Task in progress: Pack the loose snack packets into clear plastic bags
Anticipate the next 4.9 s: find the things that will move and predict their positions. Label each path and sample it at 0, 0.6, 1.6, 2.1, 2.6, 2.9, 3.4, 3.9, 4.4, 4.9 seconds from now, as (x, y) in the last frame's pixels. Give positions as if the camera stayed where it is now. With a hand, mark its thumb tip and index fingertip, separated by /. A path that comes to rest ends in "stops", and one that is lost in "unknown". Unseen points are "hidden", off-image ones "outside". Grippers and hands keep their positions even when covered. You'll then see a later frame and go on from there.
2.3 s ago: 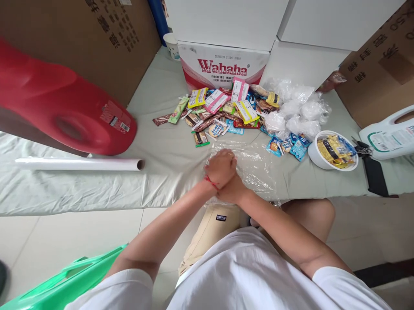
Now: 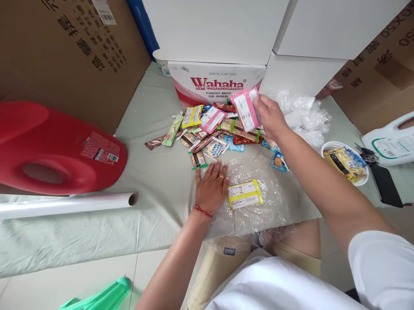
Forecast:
clear plastic bag: (252, 198) (252, 198) (246, 202) (246, 209) (244, 218) (253, 224) (256, 214) (249, 207) (245, 199) (242, 197)
pink snack packet: (246, 109) (240, 195) (240, 192) (240, 192) (241, 195) (244, 196) (243, 192) (242, 194) (242, 191) (237, 192)
left hand: (227, 178)/(228, 167) (222, 176)/(223, 161) (205, 174)/(196, 159) (207, 184)/(215, 167) (193, 200)/(202, 206) (230, 208)/(238, 196) (237, 205)/(243, 205) (232, 190)/(240, 190) (227, 184)/(229, 188) (213, 185)/(210, 174)
right hand: (246, 104)/(244, 108) (241, 208)/(232, 183) (237, 166)/(233, 155) (245, 179)/(238, 181) (254, 209)/(246, 202) (253, 202)/(244, 198) (254, 234)/(245, 231) (253, 183)/(250, 186) (252, 180)/(252, 179) (235, 204)/(227, 191)

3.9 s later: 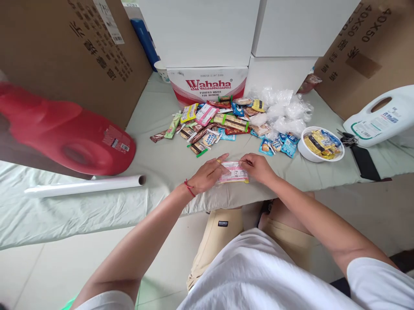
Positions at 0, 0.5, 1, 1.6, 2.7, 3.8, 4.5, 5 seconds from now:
clear plastic bag: (234, 175) (233, 172) (230, 170) (236, 169) (237, 169) (237, 168) (330, 135) (336, 134)
yellow snack packet: (237, 180) (241, 180) hidden hidden (243, 178) (237, 174) (328, 139) (336, 137)
pink snack packet: (232, 172) (233, 172) (228, 171) (228, 171) (235, 168) (234, 168) (330, 134) hidden
left hand: (222, 167)/(230, 168) (219, 164)/(222, 169) (208, 168)/(205, 159) (220, 164)/(217, 167) (238, 178)/(238, 168) (228, 160)/(231, 161) (205, 190)/(205, 189) (203, 190)/(205, 189)
right hand: (241, 163)/(239, 166) (241, 161)/(242, 162) (226, 180)/(219, 170) (231, 174)/(220, 170) (242, 157)/(245, 161) (241, 172)/(228, 163) (335, 126)/(331, 131) (322, 114)/(317, 113)

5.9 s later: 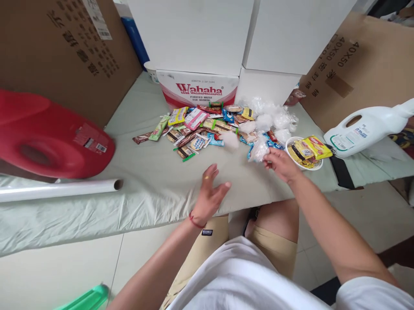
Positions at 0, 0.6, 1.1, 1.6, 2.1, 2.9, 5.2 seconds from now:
clear plastic bag: (259, 152) (215, 183) (186, 200) (196, 193) (194, 189) (197, 189) hidden
crumpled plastic bag: (230, 139) (219, 139) (220, 132) (243, 126) (259, 126) hidden hidden
white bowl of snack packets: (303, 153) (303, 153) (303, 153) (303, 153) (303, 153) (303, 155) (322, 127)
left hand: (227, 182)/(218, 168) (214, 188)/(213, 183) (182, 207)/(173, 196) (190, 198)/(189, 190) (190, 190)/(187, 188) (191, 191)/(189, 189) unknown
right hand: (263, 157)/(265, 158) (240, 166)/(241, 169) (224, 136)/(219, 132) (245, 131)/(245, 120) (261, 134)/(258, 134) (299, 170)/(299, 162) (303, 116)/(298, 120)

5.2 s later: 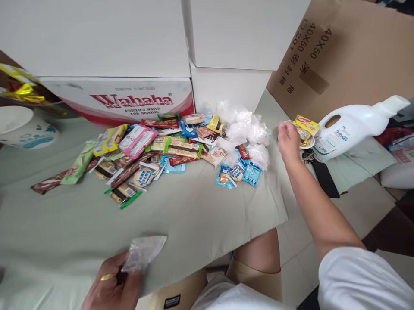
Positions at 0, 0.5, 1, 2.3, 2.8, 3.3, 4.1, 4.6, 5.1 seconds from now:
clear plastic bag: hidden (209, 237) (204, 246) (202, 245) (198, 253) (173, 248) (194, 251) stops
right hand: (277, 125)/(273, 129) (217, 246)/(217, 224) (219, 246)/(224, 241) (199, 298)/(187, 297) (214, 247)/(218, 245) (241, 230)/(239, 221) (219, 235)/(198, 225) (210, 245)/(205, 226) (209, 269)/(202, 250)

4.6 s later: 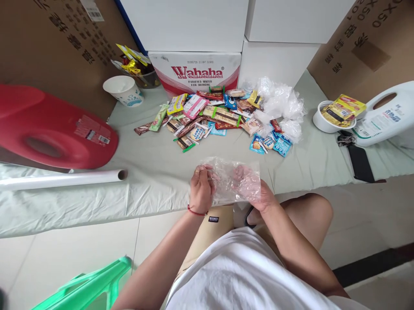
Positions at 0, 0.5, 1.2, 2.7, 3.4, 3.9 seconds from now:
clear plastic bag: (233, 181) (233, 183) (234, 178) (236, 184) (231, 184) (221, 183)
left hand: (205, 162)/(211, 169) (206, 164)/(209, 170) (207, 160)/(210, 169) (204, 185)/(203, 188) (201, 165)/(200, 177) (183, 175)/(183, 170)
right hand: (247, 178)/(243, 169) (247, 190)/(239, 184) (233, 191)/(232, 186) (246, 172)/(249, 176) (261, 159)/(263, 164) (251, 165)/(254, 168)

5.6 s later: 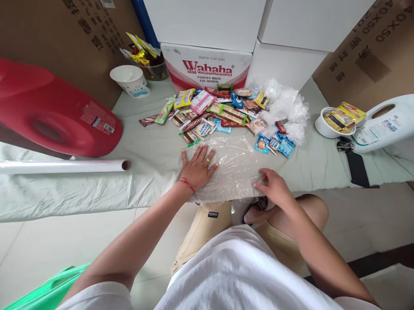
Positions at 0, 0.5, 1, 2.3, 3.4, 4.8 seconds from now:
clear plastic bag: (233, 169) (234, 169) (235, 170) (230, 172) (230, 172) (209, 180)
green-edged cracker packet: (228, 113) (228, 113) (228, 113) (224, 109) (220, 167) (220, 167)
left hand: (217, 163)/(215, 150) (216, 163)/(215, 150) (211, 156)/(211, 149) (214, 160)/(214, 147) (201, 149)/(208, 143) (191, 172)/(196, 156)
right hand: (257, 181)/(259, 172) (273, 170)/(270, 163) (199, 211)/(195, 191) (230, 118)/(230, 109) (223, 169)/(221, 158) (226, 190)/(222, 185)

